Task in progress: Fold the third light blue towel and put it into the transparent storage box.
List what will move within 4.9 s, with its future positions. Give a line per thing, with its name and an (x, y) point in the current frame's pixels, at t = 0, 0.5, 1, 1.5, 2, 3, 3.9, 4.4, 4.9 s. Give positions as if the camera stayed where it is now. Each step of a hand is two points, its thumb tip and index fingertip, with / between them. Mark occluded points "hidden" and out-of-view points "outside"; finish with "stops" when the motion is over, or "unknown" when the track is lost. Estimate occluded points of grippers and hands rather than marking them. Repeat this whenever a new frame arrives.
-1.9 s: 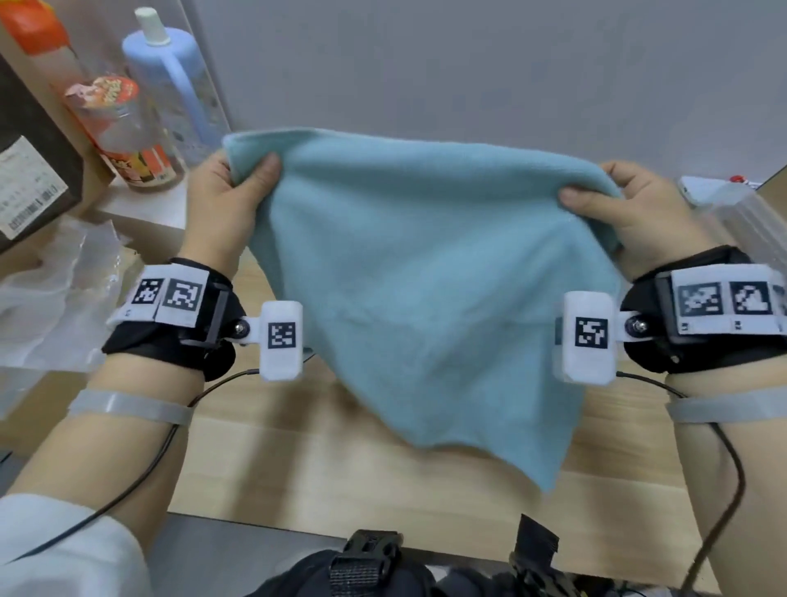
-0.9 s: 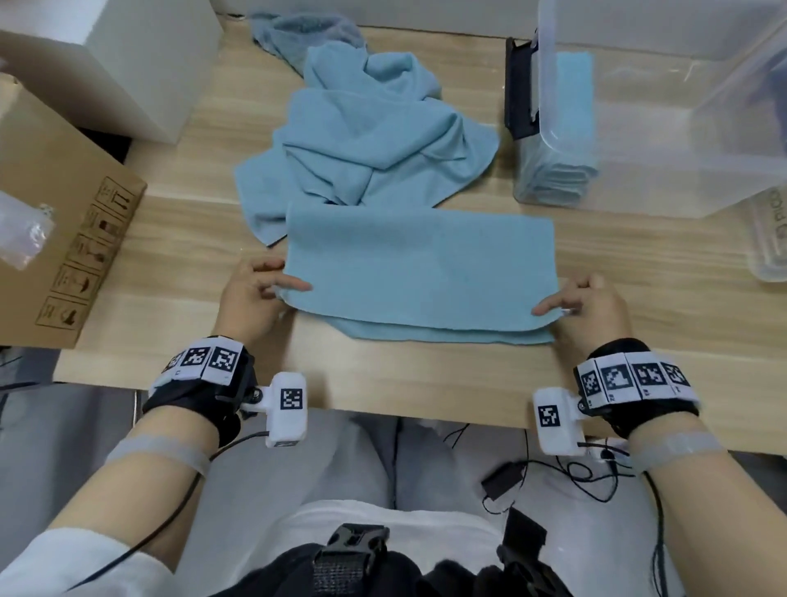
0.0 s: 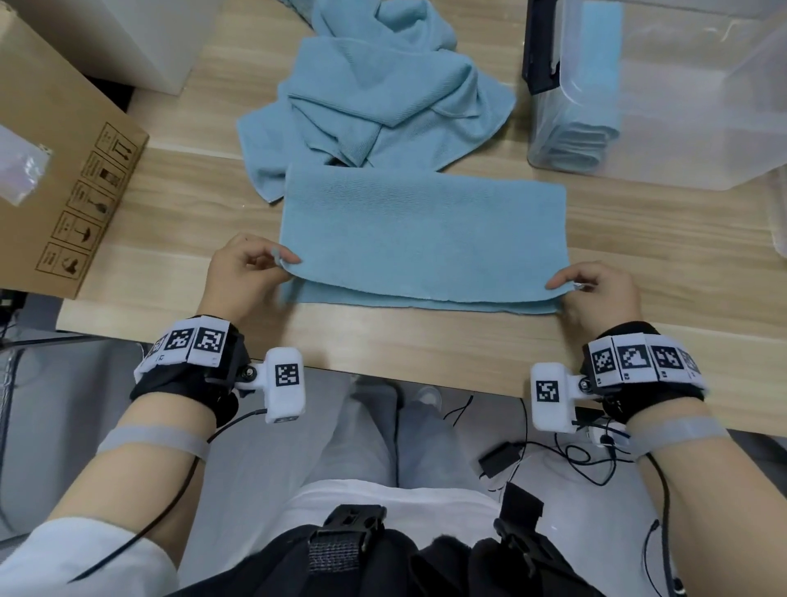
light blue towel: (424, 238) (425, 240) (425, 241) (426, 243) (421, 189) (377, 140) (383, 154) stops
left hand: (293, 272)/(299, 254) (272, 272)/(294, 268) (332, 255)/(283, 192) (330, 237)/(327, 208) (314, 247)/(316, 225) (349, 230)/(359, 209) (336, 251)/(311, 279) (324, 259)/(357, 249) (343, 249)/(332, 238)
right hand: (567, 305)/(547, 286) (576, 299)/(543, 287) (486, 286)/(502, 233) (522, 262)/(547, 240) (547, 124)/(518, 111) (421, 299)/(396, 233) (435, 232)/(444, 241) (461, 234)/(438, 211) (429, 255)/(442, 229)

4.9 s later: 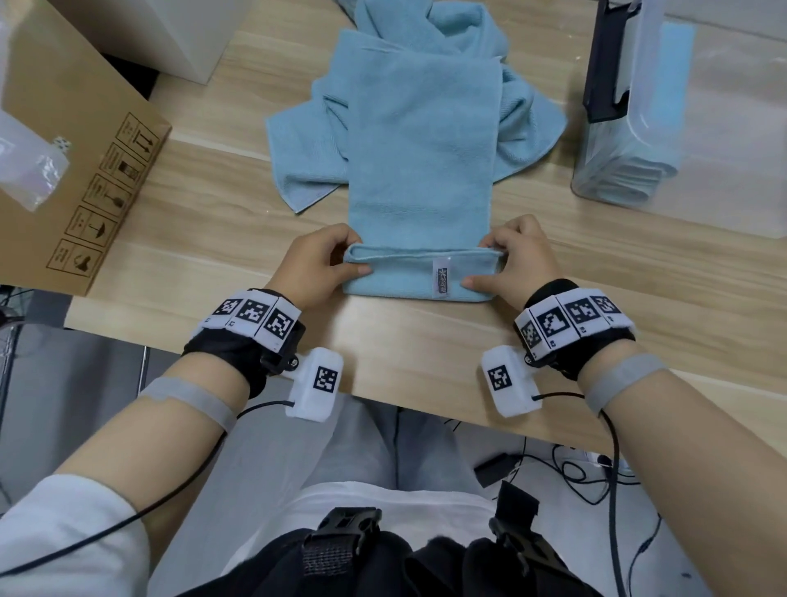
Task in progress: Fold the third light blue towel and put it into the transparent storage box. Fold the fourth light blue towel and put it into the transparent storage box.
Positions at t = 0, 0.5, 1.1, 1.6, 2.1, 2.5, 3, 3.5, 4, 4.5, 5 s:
light blue towel: (423, 170) (422, 166) (422, 168) (420, 191) (419, 230) (420, 228) (425, 234) (429, 259) (435, 247) (599, 100) outside
left hand: (369, 269)/(359, 257) (364, 248)/(350, 238) (349, 293)/(373, 235) (371, 279)/(374, 275) (363, 258)/(351, 280) (338, 285)/(376, 271) (361, 267)/(371, 267) (375, 244)/(364, 259) (410, 246)/(401, 228) (633, 45)/(645, 6) (657, 42)/(638, 21)
right hand: (459, 282)/(475, 256) (459, 244)/(479, 225) (473, 283)/(459, 234) (487, 265)/(484, 261) (479, 252)/(481, 255) (492, 270)/(459, 258) (498, 277)/(473, 262) (500, 251)/(500, 260) (505, 245)/(508, 235) (573, 140)/(587, 89) outside

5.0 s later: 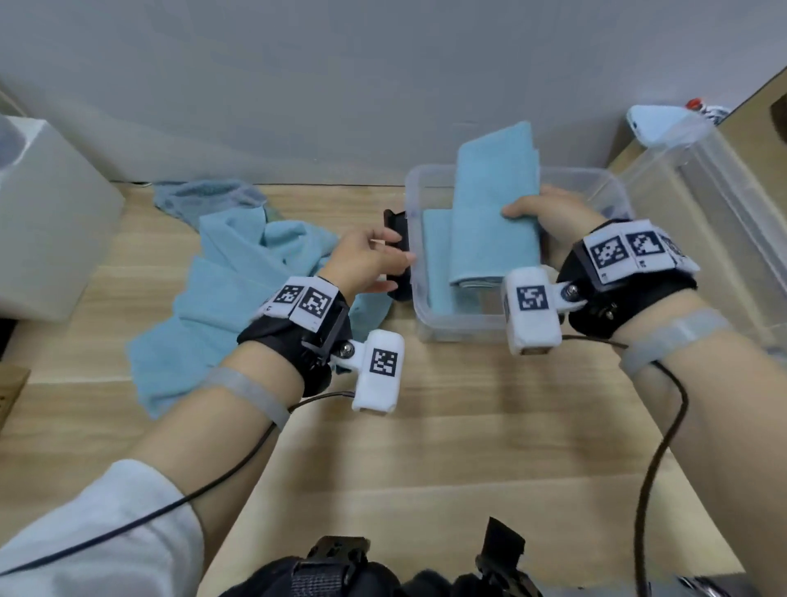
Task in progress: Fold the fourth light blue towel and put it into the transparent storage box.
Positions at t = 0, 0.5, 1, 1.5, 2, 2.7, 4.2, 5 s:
light blue towel: (494, 207) (450, 253) (456, 267) stops
light blue towel: (252, 265) (252, 265) (252, 265) (252, 265) (254, 293) (191, 268) (163, 470) (197, 380)
left hand: (414, 255)/(401, 239) (423, 263)/(406, 247) (348, 264)/(345, 246) (232, 297)/(232, 289) (230, 297)/(235, 272) (109, 222)/(94, 214) (139, 234)/(121, 257) outside
right hand: (497, 215)/(492, 202) (457, 267)/(451, 270) (421, 213)/(437, 165) (316, 314)/(304, 297) (336, 319)/(334, 302) (310, 159)/(311, 151) (223, 307)/(194, 332) (454, 297)/(476, 290)

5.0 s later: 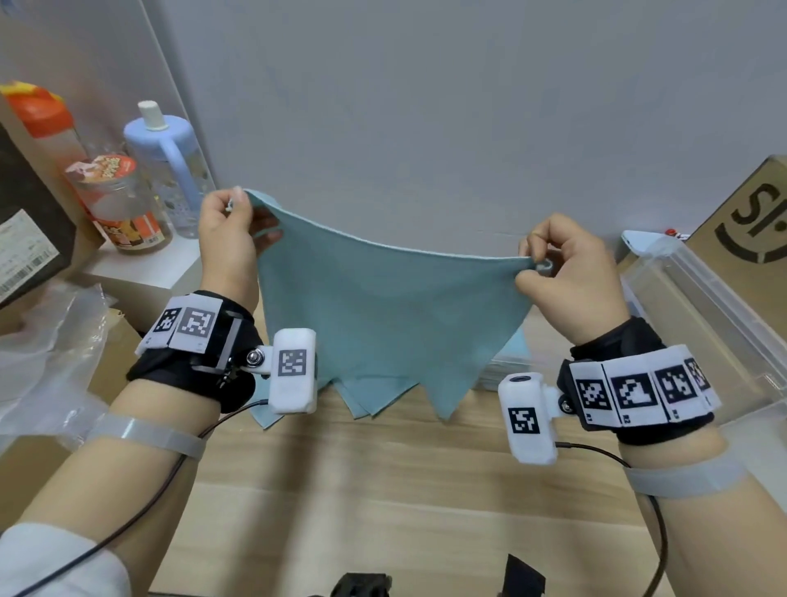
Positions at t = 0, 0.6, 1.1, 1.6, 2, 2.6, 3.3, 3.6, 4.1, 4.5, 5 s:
light blue towel: (387, 314) (399, 325) (414, 338) (414, 331) (422, 332) (398, 326) (385, 347) (363, 278) (355, 249) (361, 330) (363, 375)
left hand: (237, 188)/(249, 198) (288, 232)/(257, 204) (437, 269)/(451, 252) (414, 298)/(435, 253) (346, 286)/(366, 290) (364, 225)/(333, 218) (335, 231)/(344, 205) (325, 205)/(321, 189) (316, 200)/(283, 187) (320, 217)/(288, 207) (330, 356)/(320, 334)
right hand: (523, 278)/(536, 265) (521, 254)/(506, 247) (423, 269)/(451, 253) (439, 250)/(461, 250) (478, 237)/(491, 241) (485, 227)/(498, 233) (468, 222)/(484, 230) (440, 210)/(453, 205) (448, 186)/(469, 184) (436, 200)/(459, 198) (411, 353)/(408, 334)

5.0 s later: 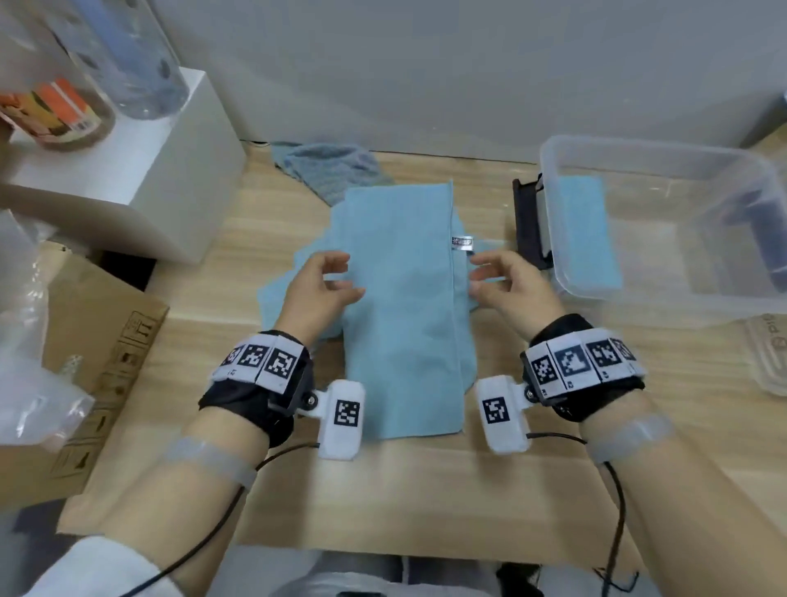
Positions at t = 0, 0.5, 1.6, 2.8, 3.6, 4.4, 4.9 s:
light blue towel: (403, 308) (403, 307) (403, 317) (408, 315) (411, 316) (410, 323) (412, 328)
left hand: (360, 287)/(345, 254) (375, 401)/(373, 397) (456, 406)/(437, 399) (402, 391)/(395, 350) (394, 397)/(369, 346) (384, 403)/(364, 389) (351, 440)/(380, 417)
right hand: (469, 282)/(467, 260) (455, 383)/(460, 381) (487, 408)/(477, 378) (448, 332)/(455, 333) (453, 362)/(465, 357) (467, 385)/(489, 372) (494, 405)/(465, 399)

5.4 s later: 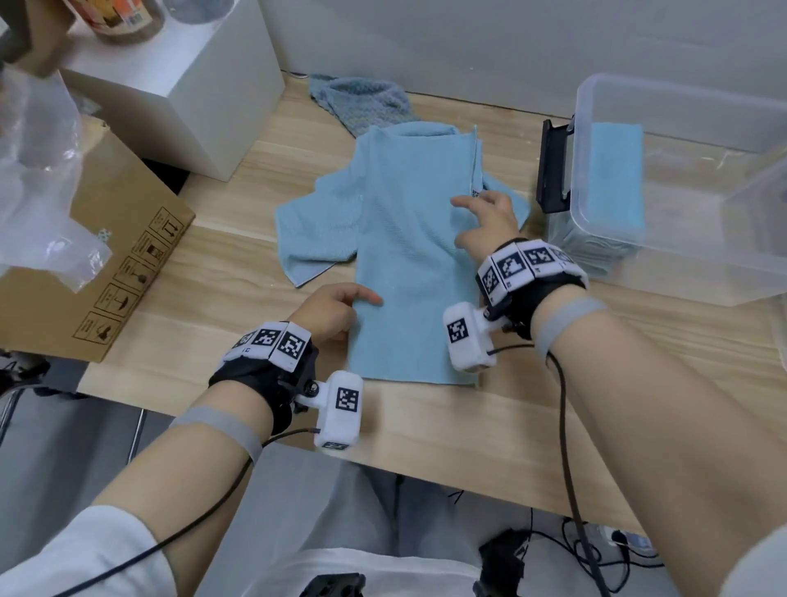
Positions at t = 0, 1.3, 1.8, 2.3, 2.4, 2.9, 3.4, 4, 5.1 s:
light blue towel: (414, 256) (420, 258) (420, 241) (419, 238) (420, 234) (421, 254) (421, 252) (423, 247) (426, 293)
left hand: (340, 321)/(377, 304) (361, 350)/(385, 319) (375, 302)/(376, 306) (372, 315)/(367, 311) (376, 312)/(374, 308) (371, 317)/(351, 334) (363, 313)/(376, 297) (357, 306)/(370, 289) (343, 325)/(379, 304)
right hand: (465, 240)/(452, 204) (508, 344)/(461, 312) (463, 334)/(447, 317) (466, 325)/(474, 320) (471, 316)/(473, 310) (466, 316)/(478, 325) (469, 312)/(457, 298) (477, 314)/(464, 293) (479, 338)/(479, 303)

